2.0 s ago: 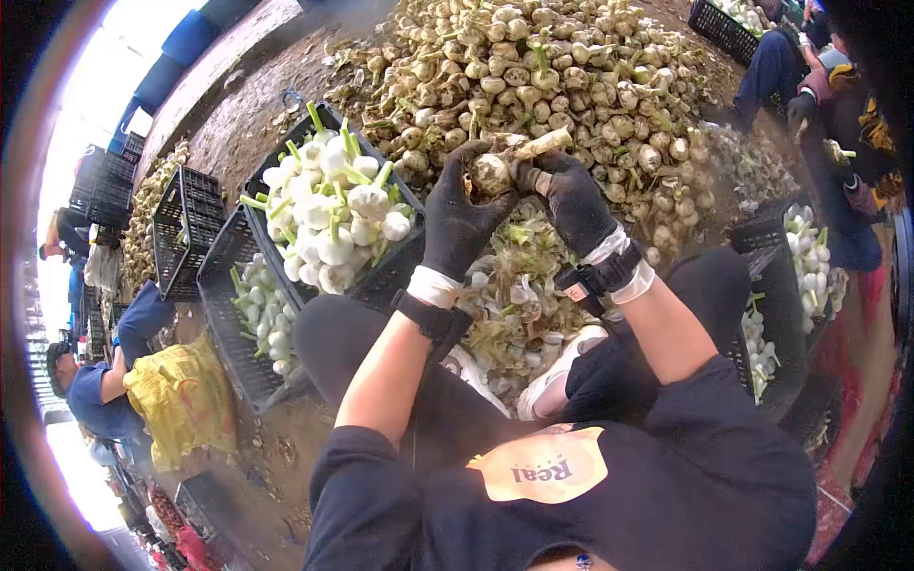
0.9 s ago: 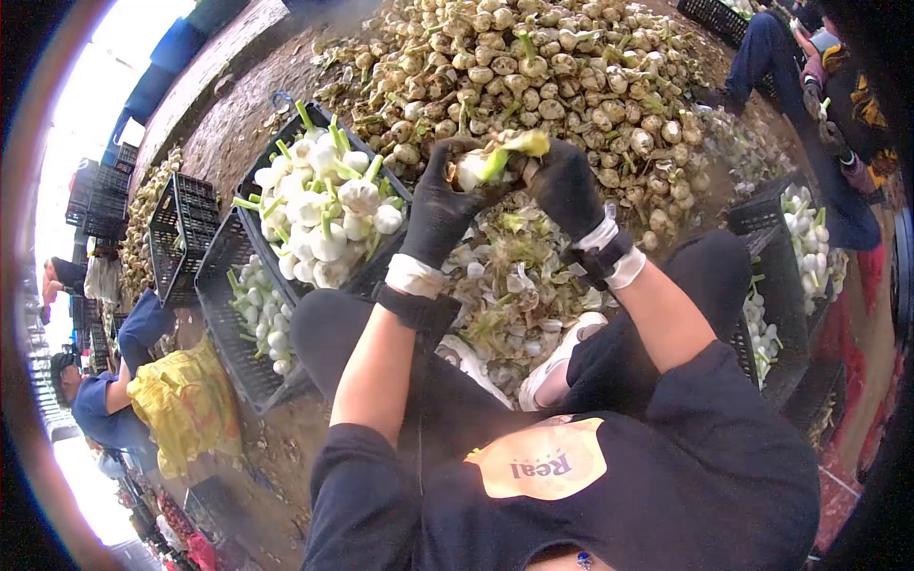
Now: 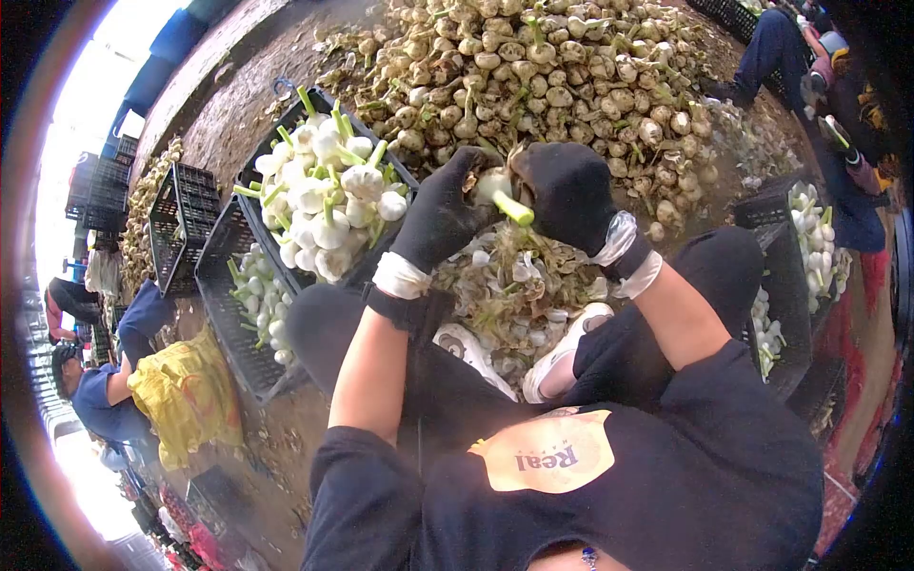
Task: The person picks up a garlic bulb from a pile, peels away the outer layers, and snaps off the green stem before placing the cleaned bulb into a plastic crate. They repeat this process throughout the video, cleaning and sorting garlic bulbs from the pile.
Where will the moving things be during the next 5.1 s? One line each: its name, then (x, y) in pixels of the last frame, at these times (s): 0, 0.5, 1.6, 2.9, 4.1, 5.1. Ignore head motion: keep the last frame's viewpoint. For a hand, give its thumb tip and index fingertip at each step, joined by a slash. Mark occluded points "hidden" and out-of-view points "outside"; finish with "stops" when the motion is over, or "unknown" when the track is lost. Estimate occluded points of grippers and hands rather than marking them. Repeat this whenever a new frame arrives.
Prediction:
garlic bulb with green stem: (494, 187) (443, 147) hidden hidden hidden hidden
garlic bulb with green stem: hidden hidden hidden (540, 121) (517, 137) (511, 160)
left hand: (499, 200)/(487, 164) (415, 128)/(438, 104) (463, 166)/(463, 152) (547, 143)/(530, 89) (518, 124)/(531, 136) (511, 187)/(503, 137)
right hand: (509, 181)/(515, 170) (482, 258)/(467, 242) (503, 157)/(482, 162) (564, 129)/(545, 126) (544, 144)/(541, 127) (550, 166)/(533, 137)

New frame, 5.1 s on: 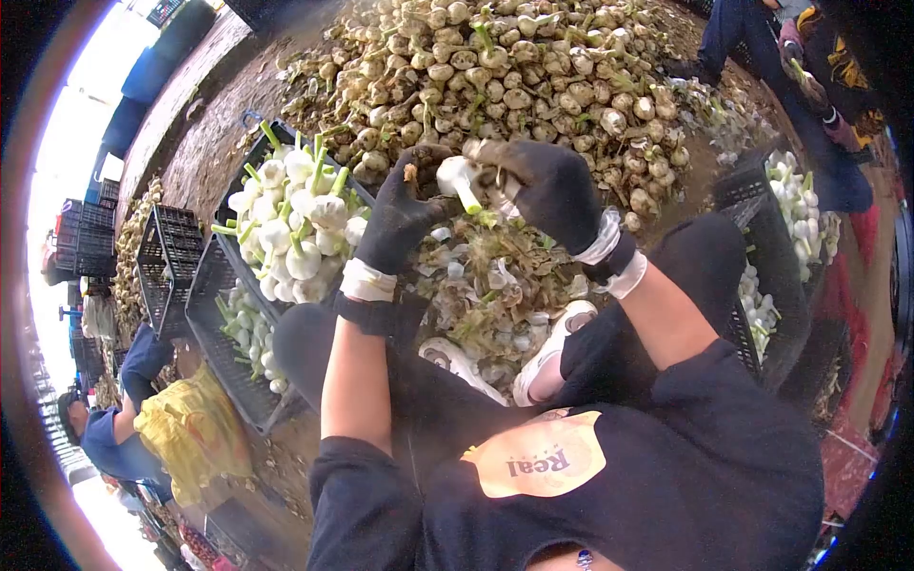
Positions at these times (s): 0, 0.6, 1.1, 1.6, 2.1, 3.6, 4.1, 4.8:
garlic bulb with green stem: (456, 176) (457, 176) (447, 160) (438, 155) (284, 163) hidden hidden hidden
left hand: (458, 202)/(446, 153) (452, 198)/(446, 161) (439, 150)/(435, 139) (432, 150)/(440, 129) (250, 183)/(264, 161) (510, 159)/(475, 113) (496, 160)/(461, 108) (498, 154)/(448, 100)
right hand: (496, 176)/(474, 149) (489, 165)/(476, 152) (461, 159)/(472, 153) (457, 176)/(450, 176) (461, 261)/(457, 217) (493, 136)/(484, 139) (494, 130)/(482, 130) (500, 134)/(484, 122)

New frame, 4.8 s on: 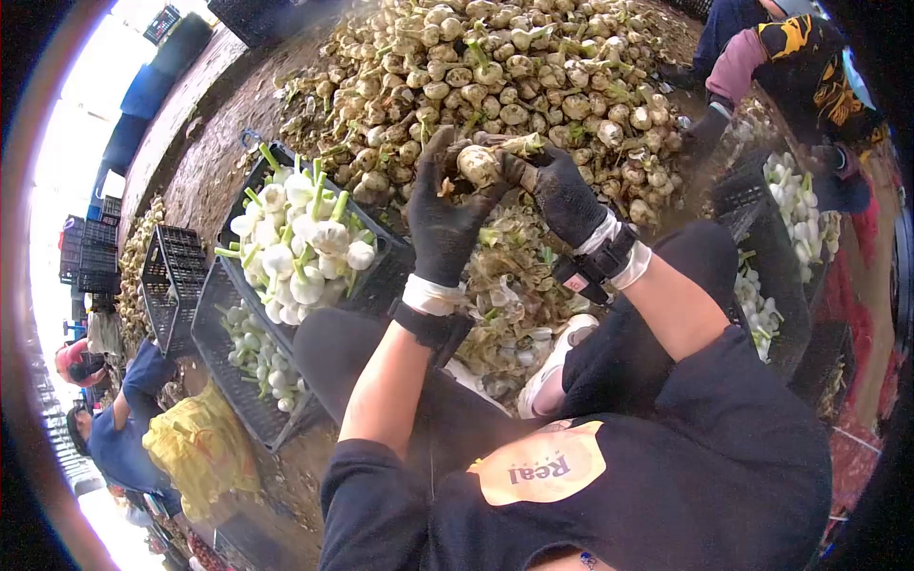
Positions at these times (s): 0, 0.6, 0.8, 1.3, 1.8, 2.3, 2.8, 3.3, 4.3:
garlic bulb with green stem: (478, 164) (475, 172) (470, 181) (463, 186) (462, 188) (466, 204) (451, 189) (453, 205) (473, 226)
left hand: (494, 182)/(442, 128) (468, 172)/(451, 137) (430, 161)/(453, 144) (443, 177)/(460, 161) (446, 175)/(467, 169) (439, 187)/(461, 177) (468, 186)/(443, 161) (413, 169)/(452, 165) (465, 214)/(475, 189)
right hand: (495, 161)/(479, 149) (486, 167)/(477, 164) (483, 177)/(474, 170) (483, 174)/(471, 162) (482, 188)/(467, 177) (478, 192)/(477, 174) (476, 194)/(473, 183) (462, 208)/(457, 202) (492, 213)/(473, 193)

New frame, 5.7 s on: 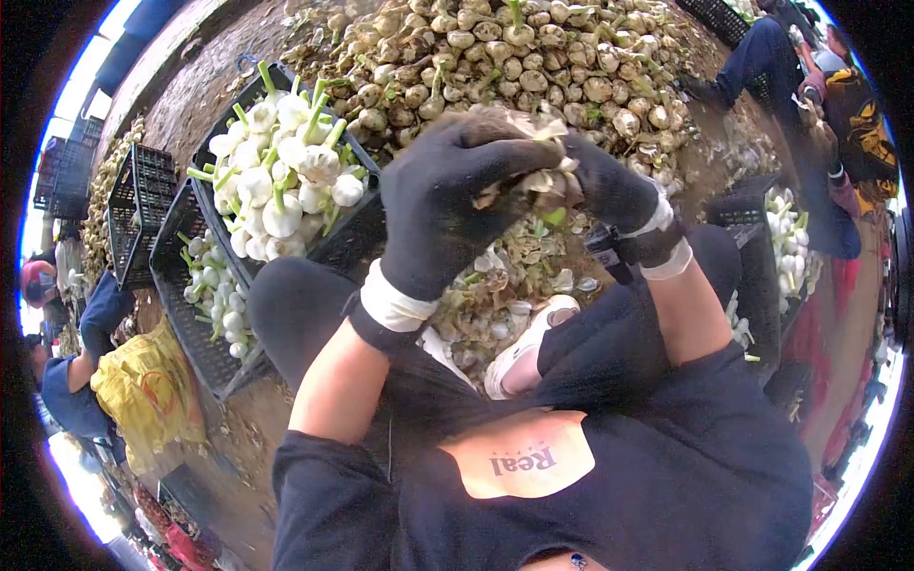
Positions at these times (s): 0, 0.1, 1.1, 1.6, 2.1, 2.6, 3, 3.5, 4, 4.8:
garlic bulb with green stem: (540, 168) (539, 171) (495, 129) (498, 119) (508, 128) (484, 123) (472, 128) (487, 145) (473, 172) (496, 177)
left hand: (511, 180)/(534, 150) (517, 183)/(531, 152) (513, 166)/(484, 107) (521, 157)/(488, 99) (513, 156)/(496, 112) (462, 105)/(481, 94) (426, 86)/(483, 108) (499, 184)/(482, 118) (492, 197)/(479, 156) (505, 215)/(497, 144)
right hand: (536, 185)/(497, 145) (516, 183)/(492, 144) (539, 121)/(528, 97) (598, 87)/(579, 73) (547, 123)/(527, 114) (509, 135)/(500, 113) (507, 138)/(506, 116) (526, 143)/(515, 131) (505, 164)/(490, 143) (531, 113)/(536, 106)

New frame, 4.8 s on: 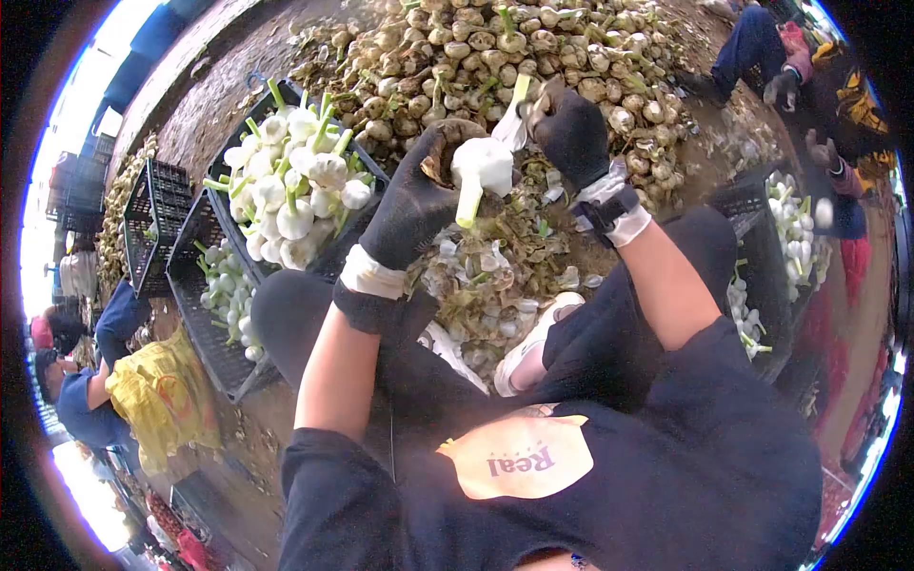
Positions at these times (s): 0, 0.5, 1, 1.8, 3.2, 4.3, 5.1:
garlic bulb with green stem: (481, 166) (456, 136) (465, 128) (426, 115) hidden hidden hidden
garlic bulb with green stem: hidden hidden hidden hidden hidden (477, 113) (461, 127)
left hand: (492, 200)/(481, 136) (465, 155)/(443, 102) (455, 146)/(439, 93) (448, 125)/(425, 104) (440, 120)/(438, 100) (462, 119)/(457, 98) (482, 136)/(453, 97)
right hand: (516, 110)/(521, 104) (488, 116)/(492, 106) (489, 100)/(499, 91) (471, 148)/(471, 122) (576, 106)/(580, 104) (503, 117)/(496, 115) (471, 148)/(463, 137)

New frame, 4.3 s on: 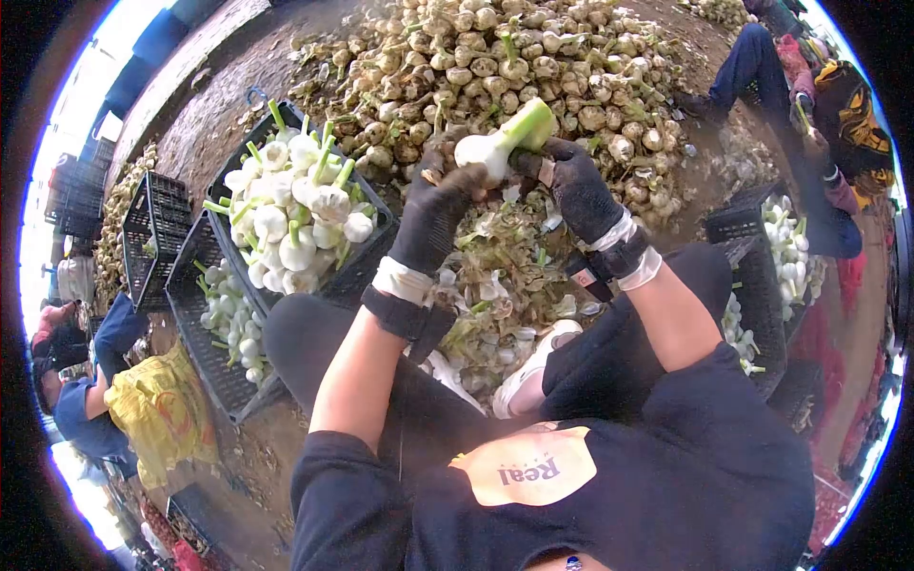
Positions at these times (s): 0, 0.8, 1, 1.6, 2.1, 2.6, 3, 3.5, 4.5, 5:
garlic bulb with green stem: (483, 157) (466, 170) (450, 168) (396, 169) (343, 164) (280, 164) hidden hidden hidden hidden
garlic bulb with green stem: hidden hidden hidden hidden hidden hidden hidden (550, 139) (527, 158) (533, 165)
left hand: (469, 167)/(463, 140) (487, 181)/(458, 137) (475, 166)/(450, 128) (346, 146)/(385, 128) (330, 140)/(332, 131) (295, 162)/(243, 140) (366, 144)/(353, 109) (497, 161)/(496, 147) (544, 181)/(505, 100) (533, 154)/(510, 108)
right hand: (509, 162)/(501, 158) (477, 194)/(468, 180) (485, 166)/(481, 154) (476, 235)/(477, 210) (478, 190)/(467, 180) (532, 180)/(530, 167) (610, 142)/(613, 140) (549, 133)/(555, 117) (542, 155)/(529, 147) (547, 150)/(539, 146)

